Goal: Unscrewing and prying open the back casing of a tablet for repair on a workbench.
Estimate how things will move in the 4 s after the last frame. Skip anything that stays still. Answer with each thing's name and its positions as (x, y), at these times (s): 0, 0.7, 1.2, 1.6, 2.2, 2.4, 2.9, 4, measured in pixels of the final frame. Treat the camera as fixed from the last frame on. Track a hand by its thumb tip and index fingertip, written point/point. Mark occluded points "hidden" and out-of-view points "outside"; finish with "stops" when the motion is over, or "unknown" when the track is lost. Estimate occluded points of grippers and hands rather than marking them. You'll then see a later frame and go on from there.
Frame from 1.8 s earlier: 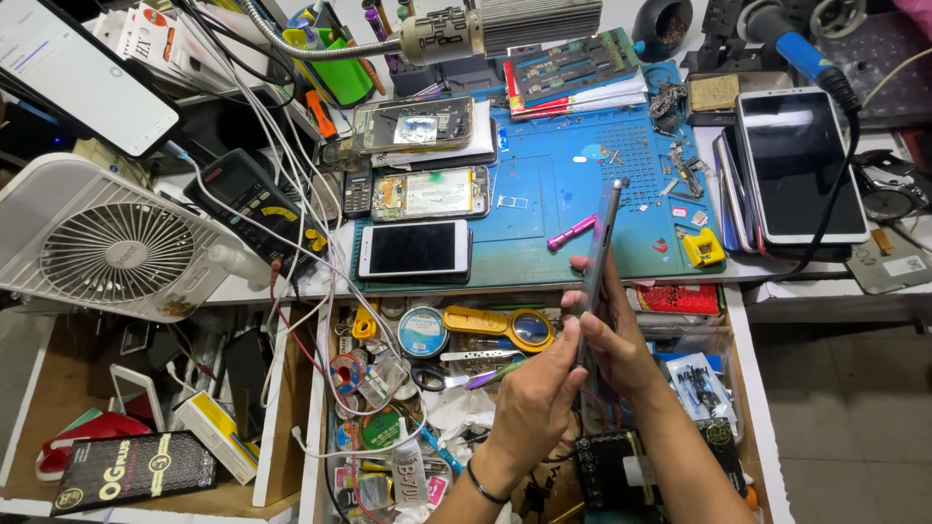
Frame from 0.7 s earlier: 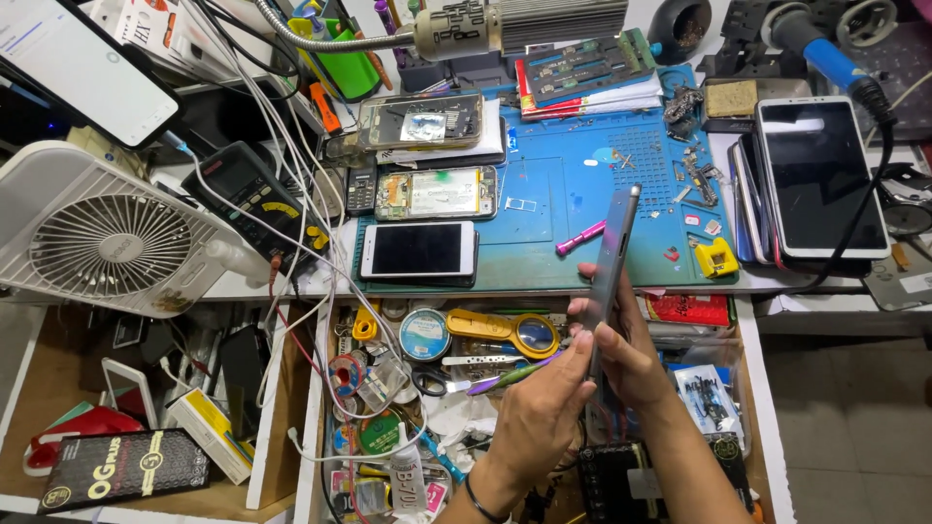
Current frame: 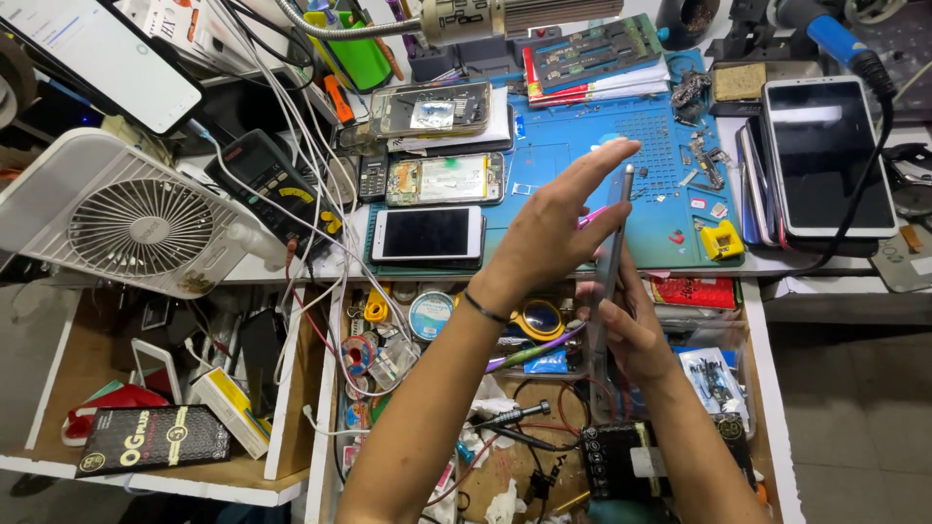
tablet with black screen: (607, 277) (610, 273) (594, 269) (588, 261) (585, 263) (581, 260) (666, 247) (651, 236)
left hand: (631, 207)/(635, 139) (639, 212)/(631, 187) (596, 236)/(600, 169) (593, 225)/(603, 159) (600, 282)/(594, 239) (571, 270)/(574, 259) (463, 248)/(460, 194) (510, 411)/(521, 395)
right hand: (603, 303)/(612, 236) (607, 305)/(615, 235) (576, 313)/(607, 233) (567, 310)/(605, 226) (552, 327)/(596, 240) (582, 294)/(620, 227) (661, 261)/(665, 233) (683, 267)/(642, 223)

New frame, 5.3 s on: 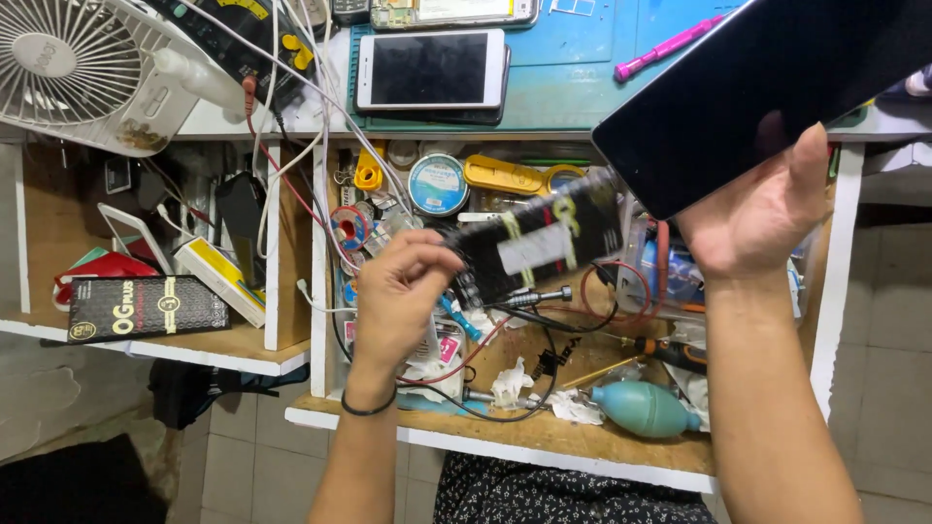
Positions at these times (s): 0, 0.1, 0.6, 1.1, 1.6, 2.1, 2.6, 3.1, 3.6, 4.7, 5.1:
tablet with black screen: (765, 90) (759, 95) (756, 75) (779, 70) (794, 113) (784, 99) (801, 110) (767, 146) (769, 159) (804, 123) (791, 137)
black OG Plus box: (536, 240) (591, 323) (648, 374) (648, 374) (648, 374) (648, 374) (648, 374) (648, 374) (628, 327) (470, 228) (470, 228)
teal rubber air blower: (644, 409) (644, 409) (644, 409) (644, 409) (644, 409) (644, 409) (644, 409) (644, 409) (644, 409) (604, 385) (566, 377)
left hand: (455, 266)/(462, 268) (499, 316)/(513, 320) (526, 292)/(545, 278) (453, 212)/(459, 200) (548, 304)/(554, 302) (512, 249)/(526, 220) (477, 201)/(483, 188) (419, 243)/(458, 215) (544, 301)/(559, 309) (592, 413)/(584, 363) (568, 399)/(557, 356)
right hand: (816, 135)/(755, 65) (805, 132)/(744, 65) (791, 132)/(745, 72) (873, 130)/(787, 37) (893, 144)/(808, 71) (860, 123)/(802, 62) (865, 129)/(807, 73) (841, 145)/(793, 90) (847, 144)/(791, 96) (880, 141)/(819, 85) (889, 141)/(824, 82)

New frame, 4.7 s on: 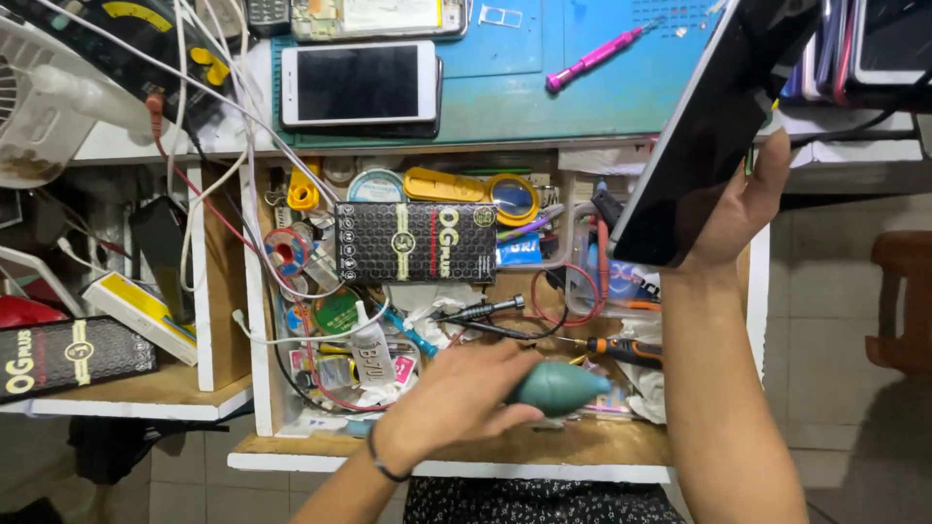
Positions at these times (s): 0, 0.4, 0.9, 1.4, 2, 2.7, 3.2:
tablet with black screen: (714, 124) (704, 136) (698, 115) (746, 113) (750, 107) (713, 130) (728, 109)
black OG Plus box: (417, 242) (417, 242) (417, 242) (417, 242) (417, 242) (405, 238) (583, 396)
teal rubber air blower: (556, 389) (518, 386) (474, 364) stops
left hand: (548, 416)/(537, 366) (525, 403)/(511, 361) (584, 415)/(576, 425) (571, 396)/(591, 376) (426, 313)/(472, 304) (419, 279)/(457, 227) (598, 373)/(593, 336)
right hand: (778, 137)/(723, 88) (786, 138)/(727, 85) (760, 130)/(721, 82) (809, 139)/(730, 96) (815, 138)/(744, 102) (787, 138)/(717, 111) (792, 137)/(719, 108)

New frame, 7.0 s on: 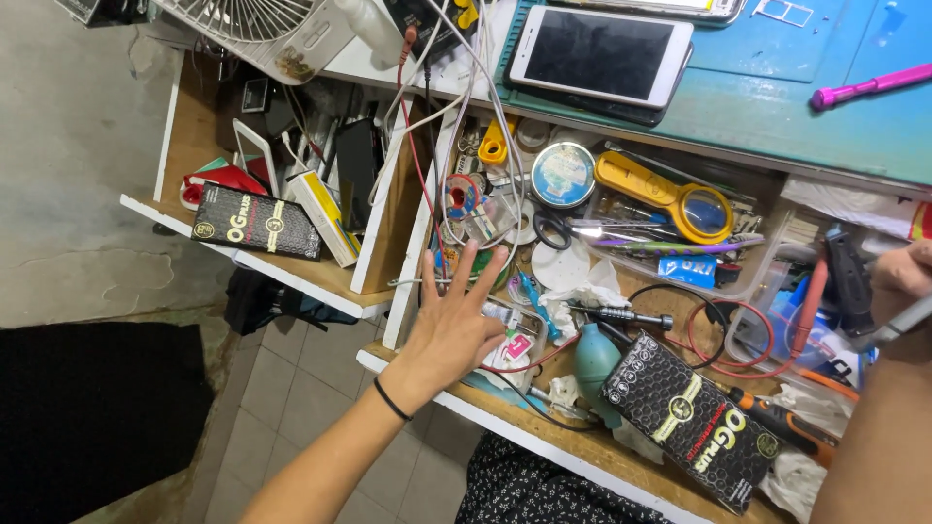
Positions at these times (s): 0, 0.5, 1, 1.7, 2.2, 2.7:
tablet with black screen: hidden hidden hidden (927, 284) (923, 274) outside
blue metal pry tool: (539, 307) (539, 307) (539, 307) (657, 239) (682, 238) (682, 238)
left hand: (502, 336)/(486, 338) (500, 320)/(480, 324) (505, 272)/(512, 271) (595, 218)/(588, 223) (522, 287)/(506, 284) (482, 250)/(474, 230)

